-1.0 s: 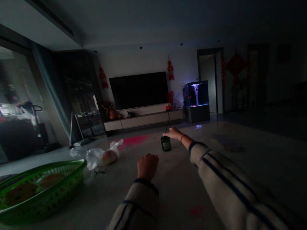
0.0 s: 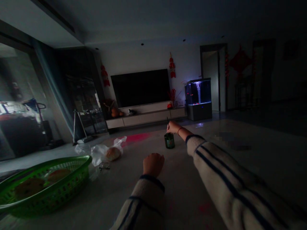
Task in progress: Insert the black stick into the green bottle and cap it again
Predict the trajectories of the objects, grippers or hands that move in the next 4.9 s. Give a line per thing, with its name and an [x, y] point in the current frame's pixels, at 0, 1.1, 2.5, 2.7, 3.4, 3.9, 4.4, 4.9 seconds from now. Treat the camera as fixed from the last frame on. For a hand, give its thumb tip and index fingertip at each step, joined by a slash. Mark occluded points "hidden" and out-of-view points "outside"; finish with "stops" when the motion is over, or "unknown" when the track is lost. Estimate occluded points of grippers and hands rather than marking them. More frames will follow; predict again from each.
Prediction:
green glass bottle: [169, 141] [169, 141] [169, 141] [169, 141] [171, 142] [172, 153] stops
thin black stick: [168, 125] [167, 124] [173, 112] [179, 119] [195, 161] stops
right hand: [167, 133]/[167, 132] [168, 134]/[167, 132] [172, 113]/[173, 107] [177, 120]/[178, 114] [167, 143]/[167, 135] [170, 155]/[166, 142] [171, 143]/[168, 144] [171, 143]/[170, 143]

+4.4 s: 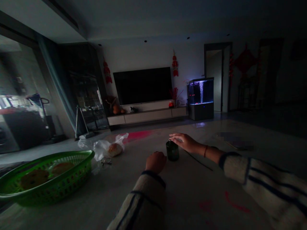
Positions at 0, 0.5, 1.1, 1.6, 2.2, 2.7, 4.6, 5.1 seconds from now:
thin black stick: [196, 160] [196, 160] [196, 160] [196, 160] [196, 160] [196, 160] [196, 160] [192, 152]
short white stick: hidden [170, 140] [188, 138] [197, 156] [197, 156] [197, 156] [197, 156] [192, 153]
green bottle cap: [214, 153] [214, 153] [214, 153] [214, 153] [184, 133] [173, 136] stops
left hand: [165, 157]/[164, 160] [165, 157]/[164, 160] [165, 157]/[164, 159] [166, 157]/[164, 159] [167, 158]/[165, 158] [179, 156]/[171, 148] [178, 157]/[171, 149] [174, 157]/[169, 150]
right hand: [172, 141]/[169, 141] [172, 141]/[170, 141] [185, 126]/[185, 127] [201, 153]/[201, 149] [181, 133]/[177, 129] [172, 139]/[171, 133] [181, 137]/[181, 139] [192, 154]/[189, 154]

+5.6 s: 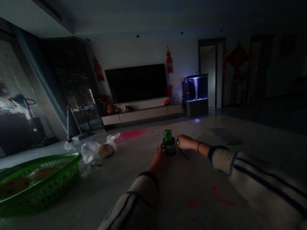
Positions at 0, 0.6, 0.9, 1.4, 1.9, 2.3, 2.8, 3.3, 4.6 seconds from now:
right hand: [179, 146]/[176, 144] [181, 148]/[180, 150] [180, 148]/[181, 152] [190, 142]/[190, 147] [189, 146]/[189, 150] [189, 133]/[197, 149] [178, 146]/[182, 143] [170, 151]/[172, 137] [172, 154]/[173, 142]

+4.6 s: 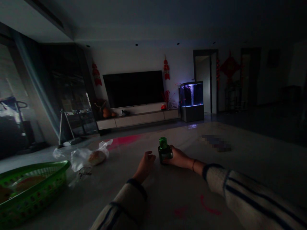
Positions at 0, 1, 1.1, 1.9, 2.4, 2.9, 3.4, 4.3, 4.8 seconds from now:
green glass bottle: [165, 155] [167, 162] [167, 163] [172, 171] [173, 161] [177, 156] [180, 162] stops
green bottle cap: [163, 142] [165, 148] [166, 149] [170, 154] [171, 146] [168, 142] [170, 148] stops
right hand: [164, 163]/[165, 150] [167, 172]/[167, 156] [169, 174]/[166, 157] [170, 177]/[165, 158] [168, 164]/[171, 152] [170, 160]/[171, 151] [172, 166]/[171, 156] stops

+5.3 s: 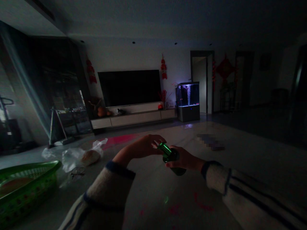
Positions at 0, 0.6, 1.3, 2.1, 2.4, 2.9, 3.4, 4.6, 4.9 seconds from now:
left hand: [164, 154]/[167, 145] [169, 148]/[166, 141] [165, 152]/[168, 144] [169, 149]/[165, 147] [163, 157]/[168, 136] [164, 157]/[167, 147] [168, 152]/[163, 150] [167, 151]/[164, 143] [163, 155]/[167, 137]

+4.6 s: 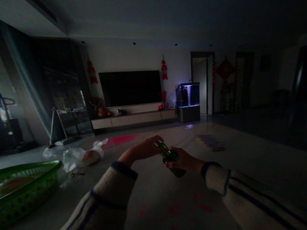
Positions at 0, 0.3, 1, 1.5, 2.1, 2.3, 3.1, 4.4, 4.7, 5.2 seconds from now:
left hand: [167, 151]/[164, 144] [163, 156]/[167, 138] [168, 149]/[164, 145] [166, 153]/[164, 148] [167, 153]/[166, 141] [163, 155]/[166, 145] [167, 151]/[166, 140] [164, 150]/[162, 146] [161, 156]/[165, 142] [164, 151]/[161, 147]

